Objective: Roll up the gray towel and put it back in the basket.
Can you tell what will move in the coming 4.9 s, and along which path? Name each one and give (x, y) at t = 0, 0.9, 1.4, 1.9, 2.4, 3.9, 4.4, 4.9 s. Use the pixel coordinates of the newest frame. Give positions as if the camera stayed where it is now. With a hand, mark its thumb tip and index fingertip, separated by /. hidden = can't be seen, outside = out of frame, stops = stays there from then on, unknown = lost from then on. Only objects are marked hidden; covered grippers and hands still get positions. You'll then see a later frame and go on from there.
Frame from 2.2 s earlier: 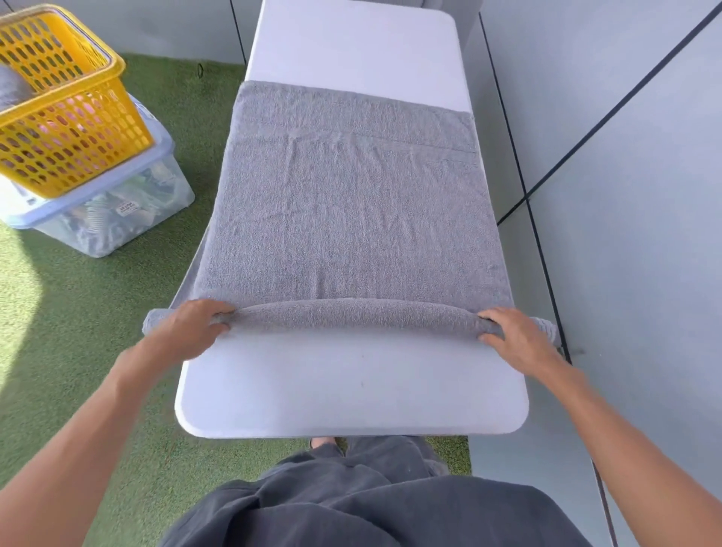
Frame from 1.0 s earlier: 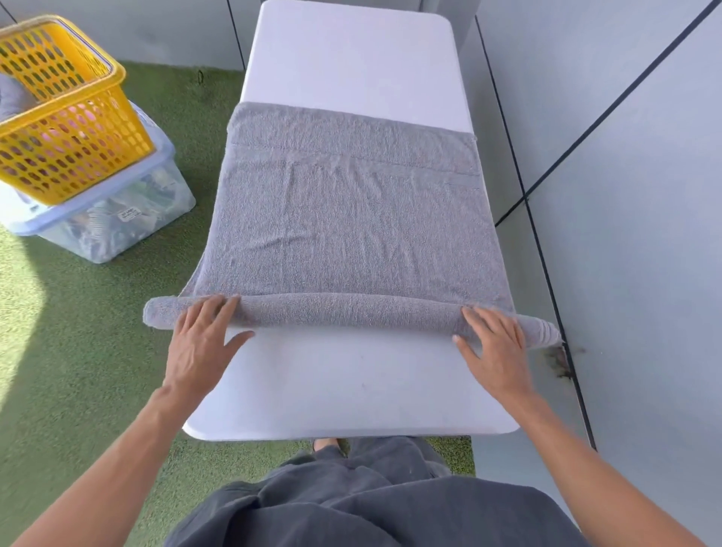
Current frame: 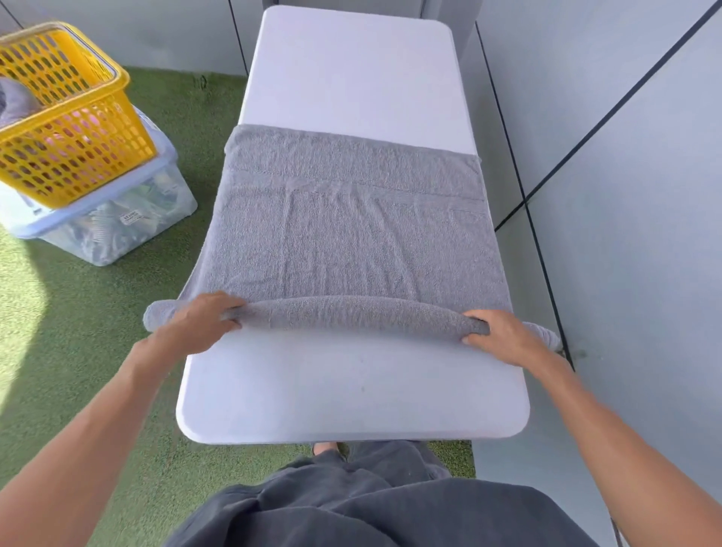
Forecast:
light gray towel: (352, 257) (351, 266) (350, 268) (351, 265) (353, 264) (350, 290) (350, 291) (351, 300)
left hand: (237, 325)/(241, 303) (235, 314)/(242, 299) (238, 323)/(249, 300) (239, 322)/(246, 295) (244, 324)/(243, 285) (239, 329)/(244, 301) (238, 331)/(245, 298) (234, 332)/(239, 294)
right hand: (465, 341)/(462, 322) (462, 322)/(464, 301) (467, 340)/(464, 320) (458, 333)/(457, 307) (451, 329)/(458, 295) (462, 337)/(455, 312) (463, 328)/(460, 301) (447, 339)/(454, 304)

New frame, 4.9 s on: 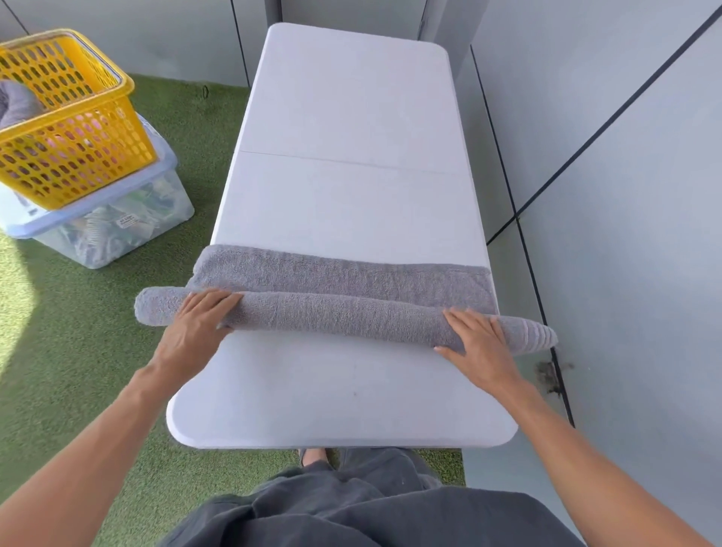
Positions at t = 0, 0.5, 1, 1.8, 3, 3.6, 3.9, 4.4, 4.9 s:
light gray towel: (345, 306) (348, 302) (350, 298) (351, 301) (399, 311) (387, 309) (274, 308) (20, 313) outside
left hand: (229, 335)/(235, 297) (236, 332)/(234, 289) (229, 303)/(232, 277) (221, 341)/(221, 301) (406, 346)/(386, 376) (360, 345)/(356, 349) (234, 369)/(228, 351) outside outside
right hand: (439, 347)/(446, 313) (444, 335)/(453, 303) (455, 314)/(461, 294) (468, 346)/(476, 317) (396, 380)/(441, 314) (387, 364)/(426, 317) (280, 361)/(323, 306) (24, 349)/(89, 286) outside/(43, 156)

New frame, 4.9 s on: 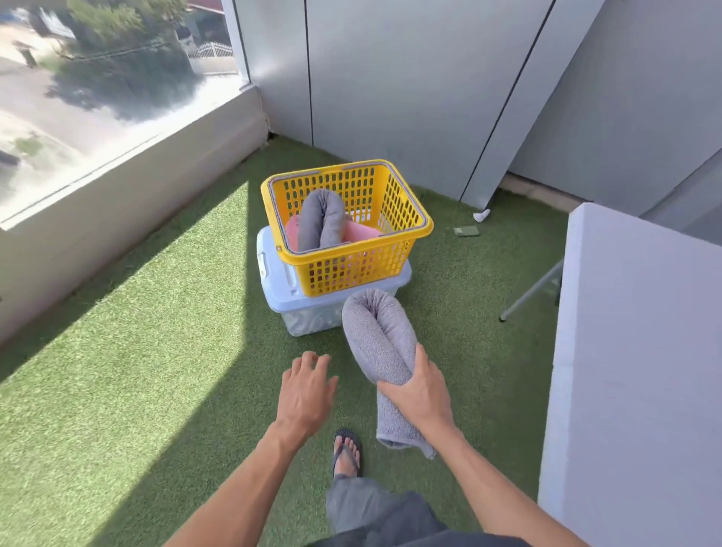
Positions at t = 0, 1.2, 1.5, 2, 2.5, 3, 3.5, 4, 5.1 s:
light gray towel: (384, 355) (374, 191) (373, 218) (372, 218) (373, 209) hidden hidden hidden hidden
gray rolled towel: (322, 223) (322, 223) (322, 223) (324, 217) (329, 214) (376, 214) stops
gray rolled towel: hidden (348, 218) (348, 218) (348, 218) (348, 218) (348, 218) (348, 218) (348, 218) (340, 241)
pink rolled towel: (347, 235) (347, 235) (347, 235) (347, 235) (347, 235) (347, 235) (320, 237) (312, 223) (318, 198)
left hand: (336, 376)/(327, 357) (347, 211)/(335, 201) (348, 219)/(332, 206) (343, 214)/(329, 202) (322, 217)/(309, 215) (377, 221)/(367, 223) (328, 234)/(301, 241) (302, 226)/(286, 208) (324, 227)/(320, 231)
right hand: (378, 379)/(421, 341) (374, 207)/(392, 187) (374, 237)/(389, 216) (366, 234)/(381, 216) (337, 220)/(348, 205) (390, 228)/(391, 218) (343, 230)/(344, 215) (318, 235)/(327, 237) (330, 240)/(345, 254)

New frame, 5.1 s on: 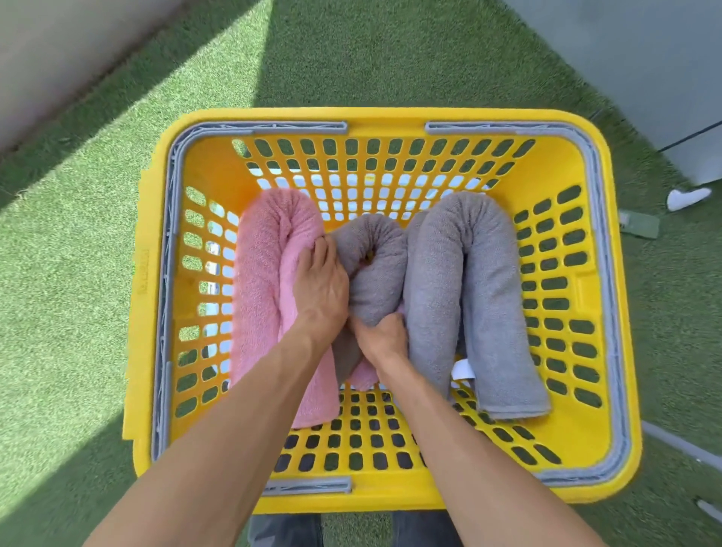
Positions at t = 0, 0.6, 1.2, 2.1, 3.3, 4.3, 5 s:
gray rolled towel: (370, 282) (394, 268) (458, 285) (461, 290) (449, 289) stops
pink rolled towel: (280, 299) (280, 299) (280, 299) (280, 299) (303, 283) (300, 271) (305, 268)
left hand: (336, 267)/(331, 253) (352, 256)/(336, 241) (439, 283)/(394, 252) (429, 304)/(388, 271) (336, 305)/(284, 321) (301, 292)/(261, 258) (288, 276)/(257, 252)
right hand: (339, 306)/(374, 311) (384, 297)/(419, 282) (501, 306)/(550, 251) (475, 323)/(509, 279) (328, 282)/(363, 233) (301, 308)/(356, 273) (349, 299)/(391, 255)

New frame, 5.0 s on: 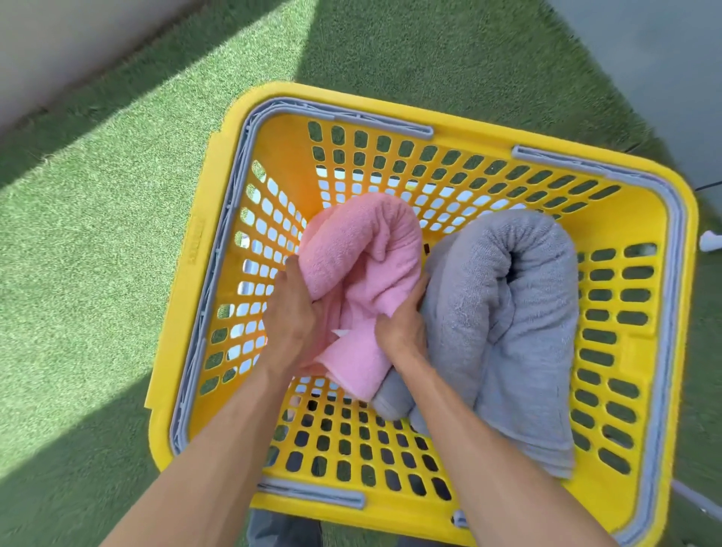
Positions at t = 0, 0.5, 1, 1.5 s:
left hand: (327, 286)/(297, 256) (328, 308)/(281, 278) (328, 303)/(297, 270) (315, 304)/(280, 271)
right hand: (383, 315)/(431, 275) (342, 314)/(413, 277) (376, 317)/(431, 283) (377, 323)/(405, 265)

